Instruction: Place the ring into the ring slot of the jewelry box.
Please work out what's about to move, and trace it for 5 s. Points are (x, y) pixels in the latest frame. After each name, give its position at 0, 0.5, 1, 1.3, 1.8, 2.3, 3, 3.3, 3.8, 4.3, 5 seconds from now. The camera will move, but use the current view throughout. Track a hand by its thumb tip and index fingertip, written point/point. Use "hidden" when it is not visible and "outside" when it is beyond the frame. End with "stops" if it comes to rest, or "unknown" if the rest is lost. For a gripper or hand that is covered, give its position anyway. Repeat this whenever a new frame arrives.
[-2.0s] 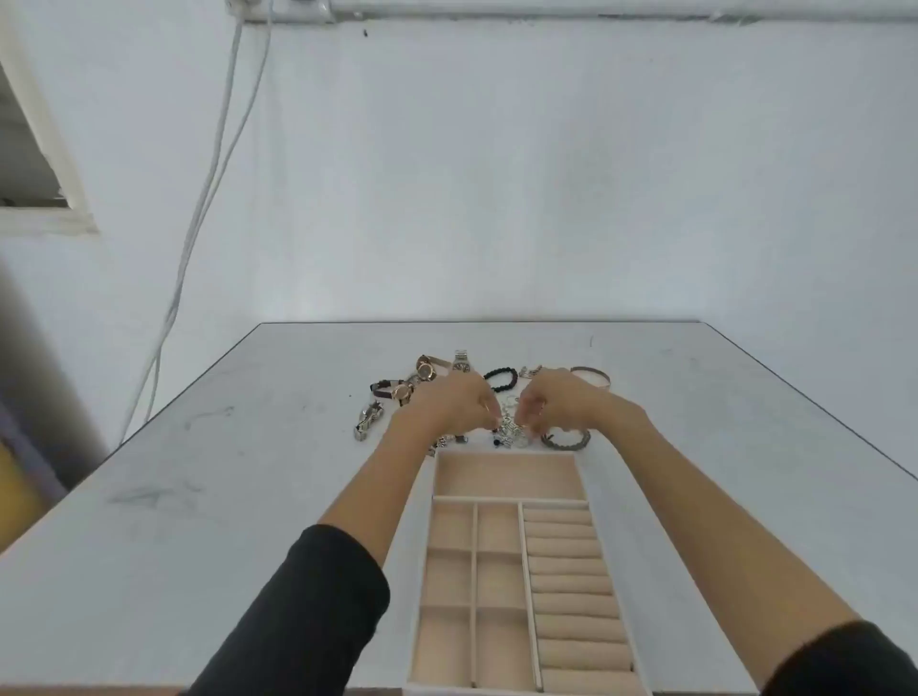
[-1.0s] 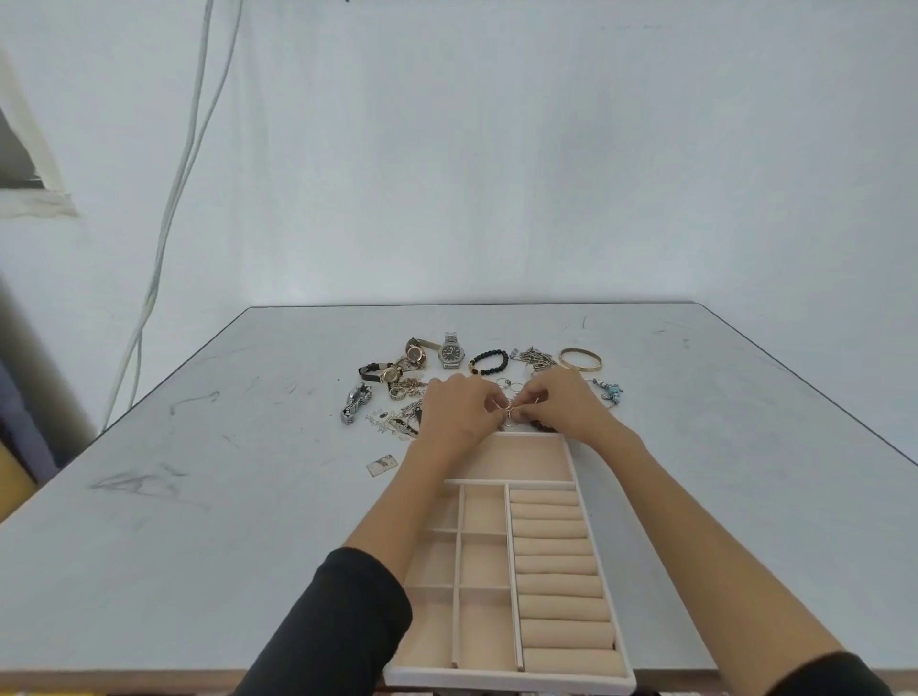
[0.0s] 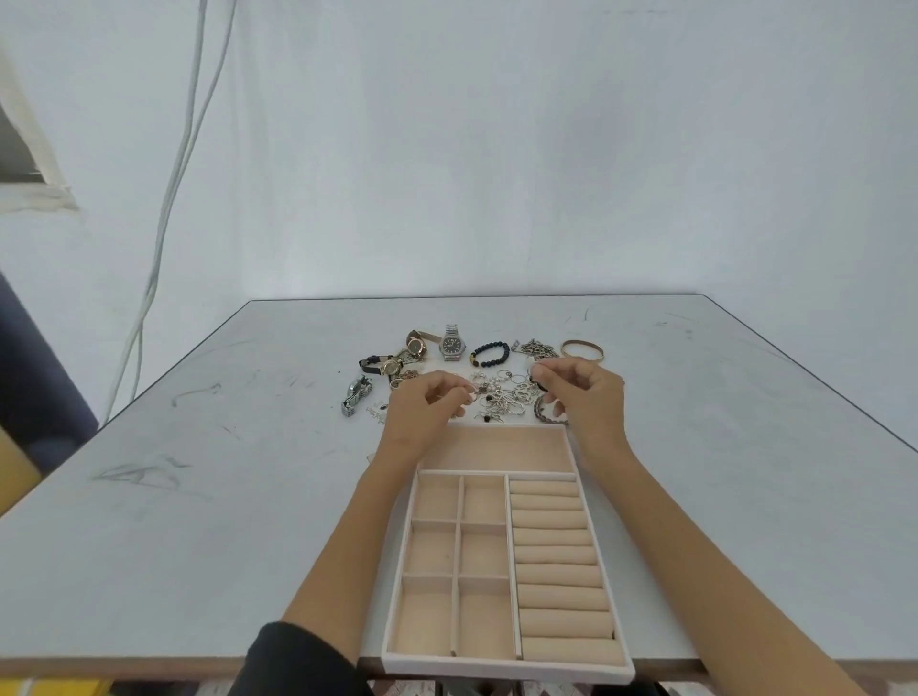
thin metal ring: (529, 372) (512, 373) (553, 463) (563, 477) stops
thin metal ring: (472, 392) (475, 386) (522, 429) (516, 421) (517, 422) (519, 431) (527, 466) (528, 475) (527, 474) (527, 479) (525, 482)
left hand: (460, 394)/(472, 392) (466, 388)/(480, 384) (519, 429)/(523, 425) (511, 423)/(516, 416) (510, 424)/(516, 417) (514, 431)/(519, 426) (528, 464)/(528, 457) (532, 473)/(531, 469) (530, 459)/(533, 458) (538, 471)/(537, 468) (533, 462)/(534, 456)
right hand: (536, 370)/(536, 367) (516, 373)/(518, 370) (549, 460)/(560, 454) (557, 474)/(564, 472) (562, 464)/(564, 469) (553, 475)/(556, 463) (596, 492)/(588, 444) (595, 491)/(588, 443) (594, 491)/(587, 442) (596, 490)/(587, 443) (593, 482)/(581, 450)

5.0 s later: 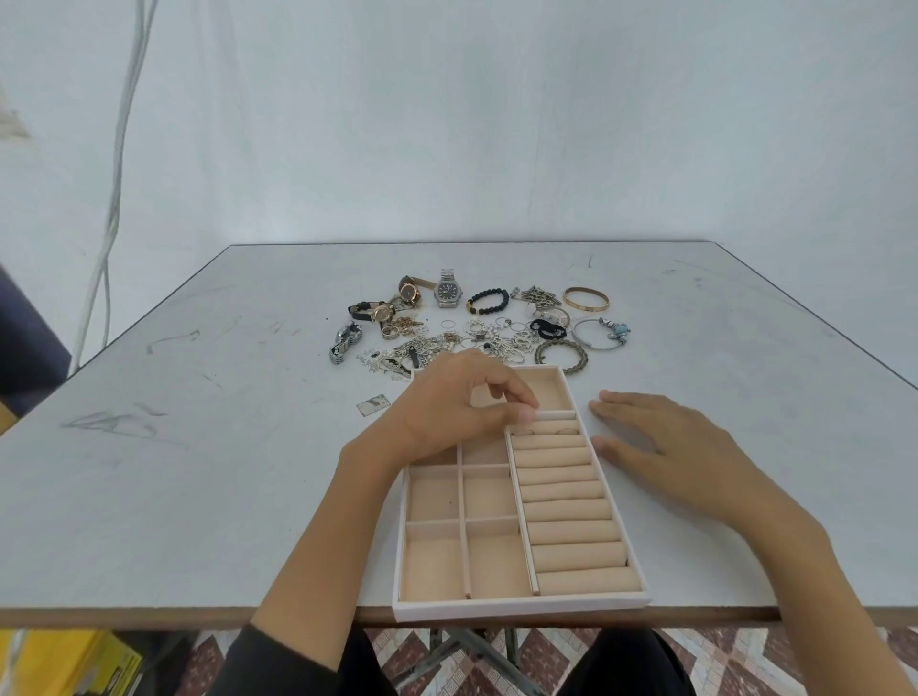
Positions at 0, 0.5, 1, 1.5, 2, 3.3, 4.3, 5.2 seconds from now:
thin metal ring: hidden hidden (488, 340) (505, 338) (528, 338) (567, 443) stops
thin metal ring: hidden hidden (469, 337) (469, 349) (464, 333) (502, 359) (501, 363) (531, 435)
left hand: (535, 411)/(536, 404) (458, 332)/(466, 328) (462, 332)/(470, 332) (464, 347)/(459, 346) (467, 336)/(456, 329) (502, 356)/(499, 351) (505, 364)/(501, 360) (536, 436)/(530, 420)
right hand: (597, 432)/(585, 400) (492, 346)/(489, 337) (494, 345)/(493, 340) (503, 340)/(509, 337) (529, 344)/(535, 338) (569, 441)/(568, 440) (565, 433)/(566, 430) (596, 431)/(591, 384)

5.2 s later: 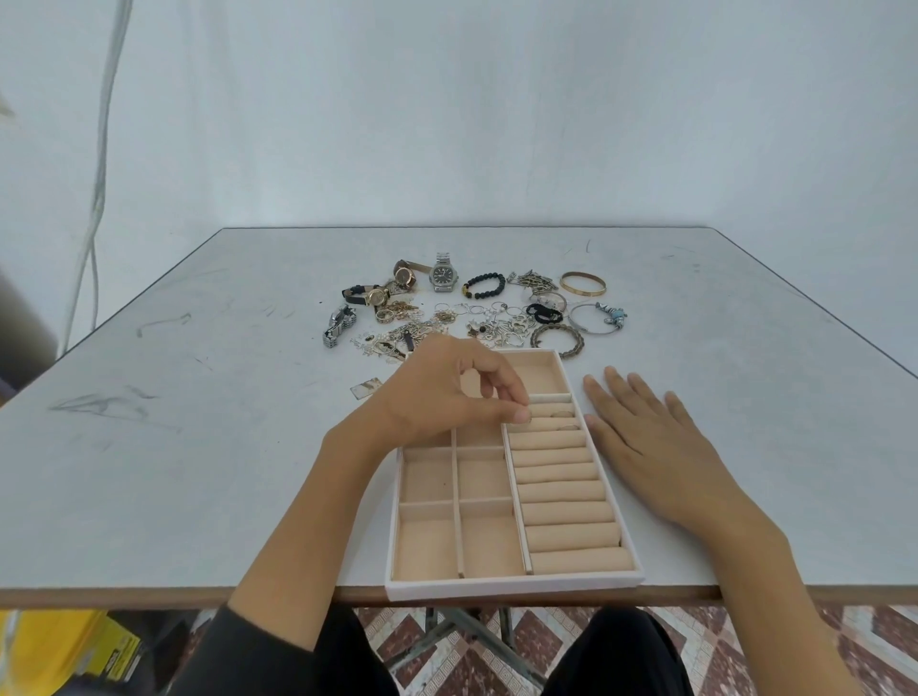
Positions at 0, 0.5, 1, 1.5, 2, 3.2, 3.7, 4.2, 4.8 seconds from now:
left hand: (531, 417)/(525, 402) (530, 412)/(531, 407) (532, 411)/(529, 408) (530, 420)/(529, 410) (503, 384)/(505, 380) (457, 283)/(459, 286) (451, 285)/(454, 283) (444, 283)/(446, 284) (451, 292)/(457, 290)
right hand: (592, 413)/(587, 367) (591, 412)/(586, 367) (589, 412)/(585, 368) (590, 414)/(586, 369) (586, 386)/(580, 375) (477, 309)/(472, 303) (477, 307)/(488, 308) (480, 305)/(491, 304) (495, 310)/(502, 305)

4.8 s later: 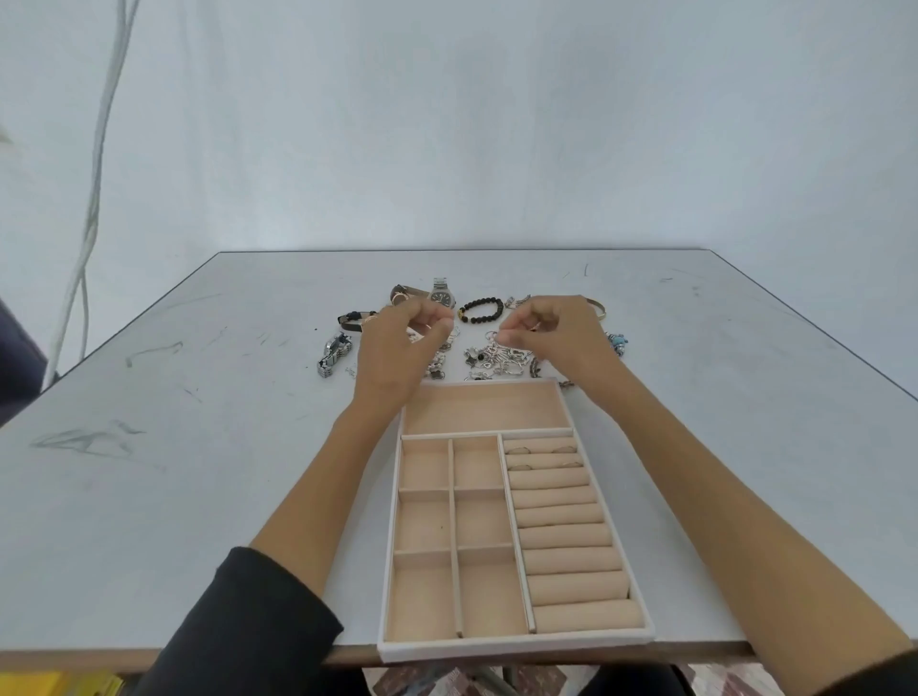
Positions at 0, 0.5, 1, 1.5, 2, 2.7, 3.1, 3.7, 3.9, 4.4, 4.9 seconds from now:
thin metal ring: (493, 337) (565, 445) (570, 478) stops
thin metal ring: (453, 319) (481, 359) (472, 356) (471, 356) (478, 363) (530, 475) (531, 484) stops
left hand: (448, 322)/(455, 319) (475, 360)/(484, 354) (464, 355)/(472, 350) (467, 355)/(473, 351) (474, 364)/(479, 359) (532, 473)/(532, 458) (535, 480)/(535, 471) (545, 479)/(546, 459) (545, 486)/(542, 468) (542, 487)/(551, 458) (518, 438)/(517, 424)
right hand: (493, 339)/(501, 334) (563, 451)/(570, 440) (562, 479)/(572, 479) (558, 479)/(569, 472) (611, 434)/(591, 411) (607, 459)/(597, 407) (607, 460)/(597, 407) stops

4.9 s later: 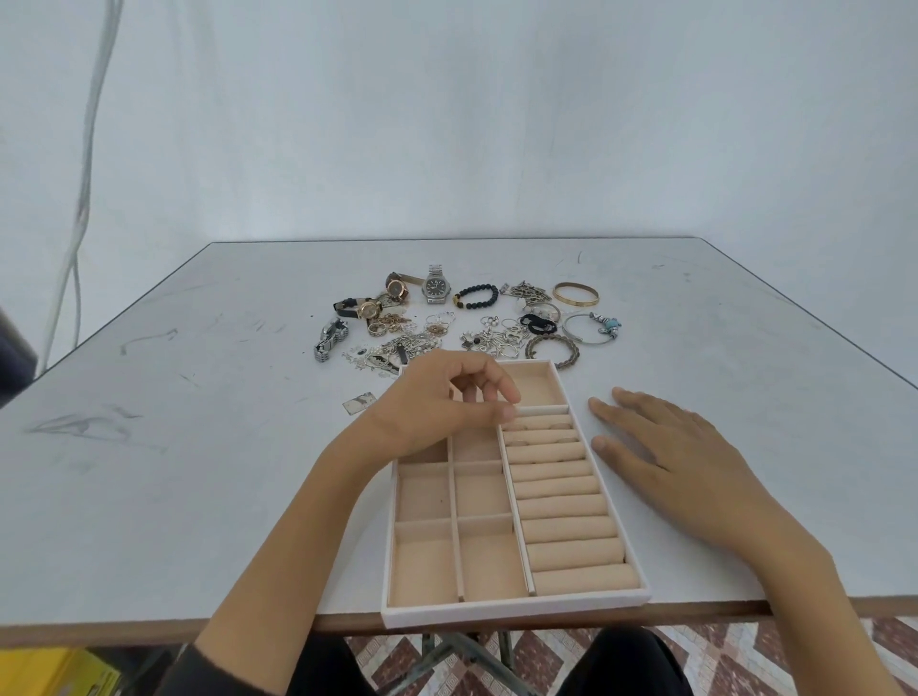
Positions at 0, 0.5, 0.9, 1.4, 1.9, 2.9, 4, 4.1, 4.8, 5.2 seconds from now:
thin metal ring: hidden hidden hidden hidden hidden hidden (503, 323) (503, 324) (505, 293) (515, 315)
thin metal ring: hidden hidden hidden hidden (496, 324) (478, 299) (478, 302) (478, 302) (474, 293) (492, 321)
left hand: (515, 415)/(514, 401) (463, 316)/(474, 308) (475, 309)/(491, 302) (490, 316)/(489, 311) (494, 329)/(485, 324) (478, 296)/(478, 294) (478, 300)/(477, 297) (479, 300)/(479, 295) (473, 288)/(474, 285) (490, 321)/(494, 314)
right hand: (598, 434)/(586, 390) (538, 312)/(529, 310) (514, 306)/(505, 309) (510, 320)/(503, 314) (504, 334)/(519, 318) (503, 333)/(521, 324) (499, 323)/(524, 311) (498, 327)/(522, 319) (507, 295)/(509, 290) (519, 318)/(519, 311)

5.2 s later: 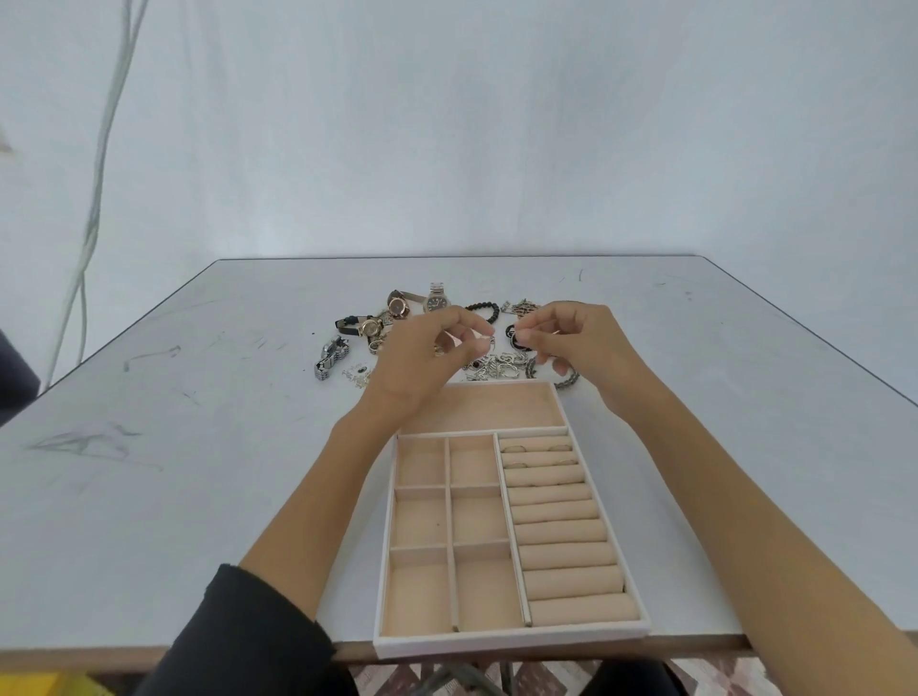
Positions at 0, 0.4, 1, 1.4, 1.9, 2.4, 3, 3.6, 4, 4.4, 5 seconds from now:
thin metal ring: (514, 334) (549, 416) (568, 496) stops
thin metal ring: (491, 340) (509, 395) (503, 394) (505, 394) (505, 397) (504, 404) (534, 474) (529, 497) stops
left hand: (488, 341)/(492, 334) (511, 395)/(507, 384) (504, 391)/(502, 381) (504, 392)/(502, 382) (505, 393)/(504, 385) (506, 398)/(503, 388) (534, 471)/(534, 454) (534, 500)/(538, 480) (553, 470)/(556, 447) (551, 492)/(553, 461) (553, 485)/(559, 451)
right hand: (517, 338)/(518, 330) (549, 411)/(551, 406) (567, 490)/(568, 493) (578, 478)/(569, 486) (566, 484)/(563, 473) (561, 486)/(554, 473) (597, 465)/(587, 413) stops

